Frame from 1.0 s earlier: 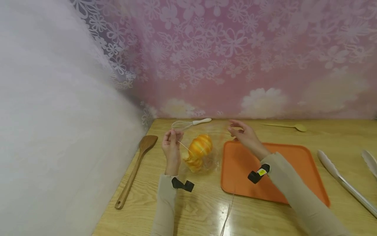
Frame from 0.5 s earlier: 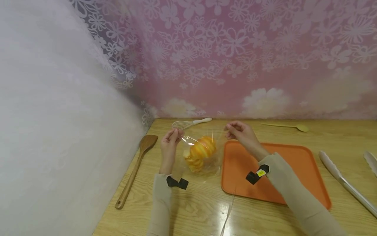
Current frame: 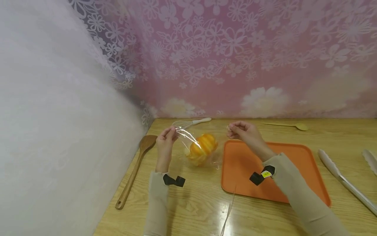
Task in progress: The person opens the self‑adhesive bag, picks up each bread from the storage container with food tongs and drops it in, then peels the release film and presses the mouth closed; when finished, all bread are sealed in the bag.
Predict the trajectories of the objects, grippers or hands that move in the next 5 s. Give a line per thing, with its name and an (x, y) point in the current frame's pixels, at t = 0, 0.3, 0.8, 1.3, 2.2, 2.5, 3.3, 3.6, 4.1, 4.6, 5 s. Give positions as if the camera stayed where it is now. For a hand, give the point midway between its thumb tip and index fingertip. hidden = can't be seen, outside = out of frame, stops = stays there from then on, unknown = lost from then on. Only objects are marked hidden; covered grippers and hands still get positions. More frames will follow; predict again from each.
right hand: (232, 126) (233, 127) (234, 127) (234, 130) (235, 135) (232, 137) (234, 133) (216, 127) (190, 135) (210, 139) (222, 139)

